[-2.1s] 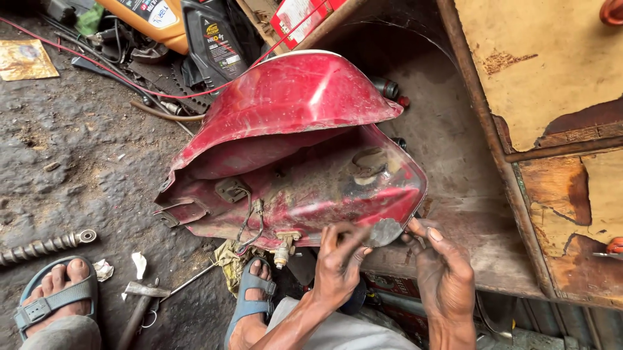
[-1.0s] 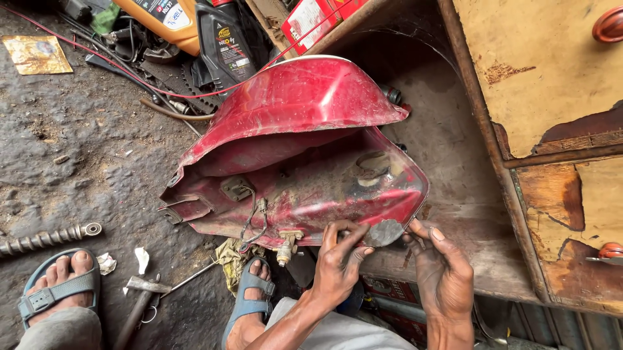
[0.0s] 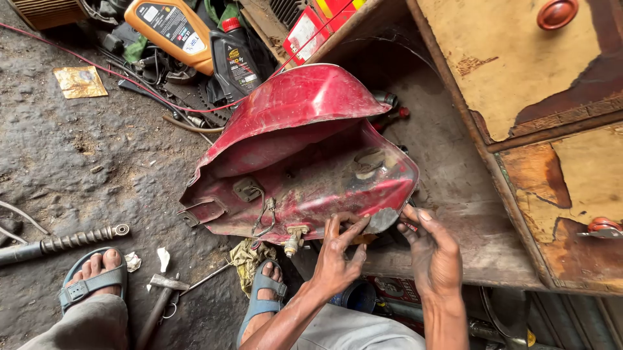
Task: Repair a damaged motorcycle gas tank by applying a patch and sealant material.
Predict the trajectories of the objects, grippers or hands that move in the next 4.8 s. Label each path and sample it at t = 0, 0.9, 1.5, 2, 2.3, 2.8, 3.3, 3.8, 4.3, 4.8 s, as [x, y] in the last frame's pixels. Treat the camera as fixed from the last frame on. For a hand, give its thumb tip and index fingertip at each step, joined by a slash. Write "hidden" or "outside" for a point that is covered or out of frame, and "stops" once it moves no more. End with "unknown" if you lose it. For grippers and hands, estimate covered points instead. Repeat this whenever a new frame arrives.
crumpled white sealant wrapper: [132, 262] [132, 262] [132, 262] [132, 262] [132, 262] [132, 262] [132, 262] [132, 262] [132, 262] [137, 247]
left hand: [363, 248]/[369, 216] [352, 247]/[363, 211] [353, 253]/[361, 215] [348, 247]/[358, 217] [353, 244]/[360, 208] [348, 251]/[355, 210] [355, 260]/[361, 218] [358, 268]/[364, 222] [221, 236]/[209, 229] [143, 247]/[118, 241]
right hand: [426, 217]/[409, 208] [429, 217]/[409, 211] [428, 216]/[409, 209] [427, 217]/[408, 210] [426, 215]/[406, 209] [425, 216]/[408, 211] [430, 215]/[411, 212] [431, 212]/[414, 208] [405, 203]/[400, 191] [409, 194]/[404, 183]

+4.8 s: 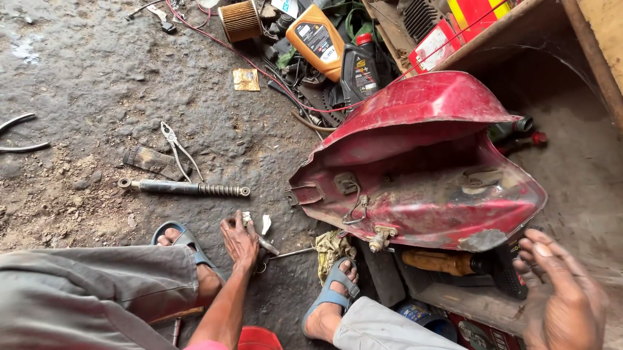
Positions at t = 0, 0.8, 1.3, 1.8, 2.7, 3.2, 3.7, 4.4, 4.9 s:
crumpled white sealant wrapper: [246, 218] [420, 310] [451, 349] outside outside outside outside outside outside
left hand: [249, 220]/[234, 209] [394, 311]/[397, 289] [414, 344]/[424, 331] outside/[427, 339] [403, 341]/[400, 339] [400, 332]/[394, 330] [391, 331]/[388, 329] outside/[410, 323] outside/[426, 337]
right hand: [542, 250]/[537, 237] [400, 312]/[385, 301] [428, 345]/[419, 330] outside/[417, 338] outside/[411, 341] outside/[423, 340] outside/[429, 347] outside outside/[450, 349]

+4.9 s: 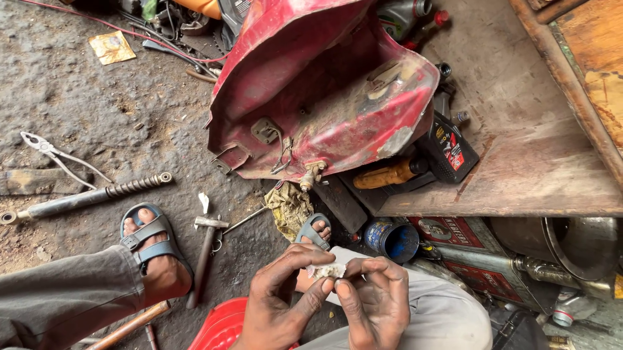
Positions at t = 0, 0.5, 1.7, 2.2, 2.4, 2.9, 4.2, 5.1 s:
crumpled white sealant wrapper: [327, 271] [329, 271] hidden hidden hidden [334, 293] [333, 287] [354, 283]
left hand: [334, 287]/[332, 259] [334, 287]/[329, 268] [332, 291]/[332, 264] [329, 294]/[326, 272] [330, 295]/[326, 276] [324, 286]/[318, 283] [329, 286]/[331, 266] [305, 260]/[319, 242]
right hand: [343, 283]/[368, 261] [342, 281]/[385, 259] [338, 278]/[379, 267] [331, 287]/[366, 267] [330, 289]/[365, 269] [345, 291]/[381, 264] [348, 279]/[373, 246] [373, 277]/[393, 246]

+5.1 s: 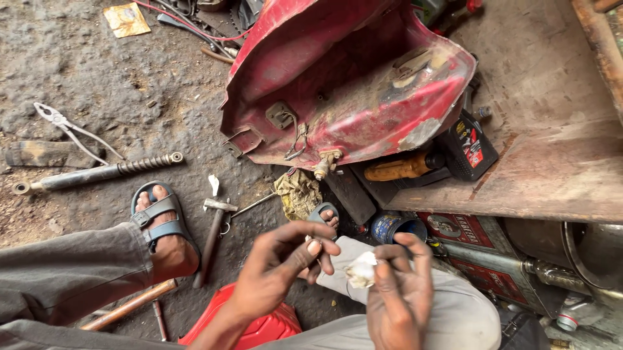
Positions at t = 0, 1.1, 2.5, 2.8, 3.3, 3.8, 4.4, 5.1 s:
crumpled white sealant wrapper: [362, 270] [352, 251] [365, 244] [358, 247] [353, 252] [345, 256] [349, 261] [346, 264]
left hand: [314, 244]/[329, 227] [349, 267]/[340, 245] [326, 248]/[333, 244] [308, 256]/[332, 245] [334, 253]/[332, 244] [328, 250]/[322, 244] [326, 253]/[331, 253] [334, 258]/[331, 255]
right hand: [382, 265]/[404, 236] [357, 262]/[387, 234] [378, 256]/[398, 230] [372, 257]/[392, 229] [362, 265]/[360, 239] [353, 260]/[352, 249] [367, 261]/[355, 251] [368, 267]/[359, 259]

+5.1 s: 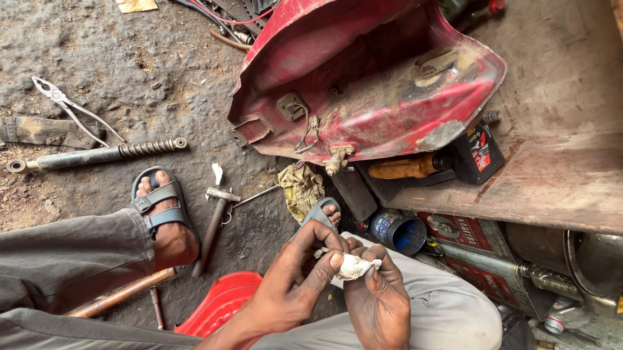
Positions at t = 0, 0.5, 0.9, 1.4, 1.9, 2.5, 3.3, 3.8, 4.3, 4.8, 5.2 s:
crumpled white sealant wrapper: [353, 266] [361, 254] [353, 256] [347, 267] [359, 252] [348, 255] [348, 262] [378, 255] [360, 250] stops
left hand: [343, 260]/[339, 256] [347, 258]/[347, 250] [341, 262]/[342, 250] [339, 272]/[340, 267] [340, 277]/[349, 239] [337, 258]/[334, 241] [333, 269]/[334, 252] [322, 247]/[326, 252] [309, 224]/[314, 225] [315, 232]/[323, 232] [316, 243]/[332, 235]
right hand: [375, 270]/[365, 262] [379, 257]/[367, 247] [360, 268]/[353, 251] [369, 270]/[356, 260] [366, 268]/[362, 252] [343, 273]/[345, 255] [358, 269]/[352, 259] [384, 260]/[379, 252] [366, 254]/[362, 246] stops

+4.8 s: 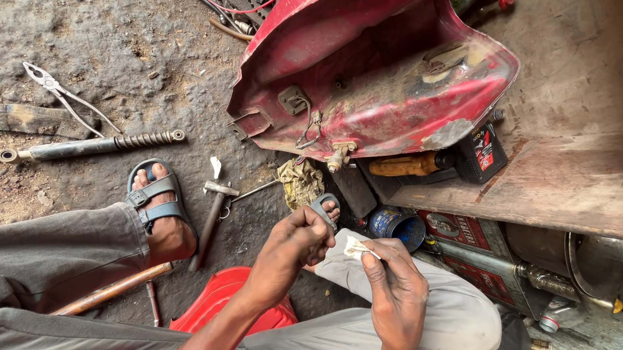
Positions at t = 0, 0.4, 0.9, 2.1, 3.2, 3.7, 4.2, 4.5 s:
crumpled white sealant wrapper: [358, 249] [357, 247] [347, 248] [303, 246] [281, 182] stops
small narrow white wrapper scrap: [215, 165] [215, 165] [215, 165] [215, 165] [215, 165] [215, 165] [219, 158] [207, 148]
left hand: [316, 232]/[324, 232] [318, 244]/[333, 236] [348, 258]/[341, 235] [289, 217]/[295, 212] [270, 195]/[313, 192] [267, 193]/[291, 202] [162, 177]/[181, 171] [199, 157]/[209, 160]
right hand: [366, 253]/[360, 246] [367, 252]/[362, 245] [355, 258]/[355, 242] [307, 247]/[308, 230] [313, 244]/[296, 220] [282, 227]/[270, 197] [218, 166]/[223, 160] [213, 154]/[212, 146]

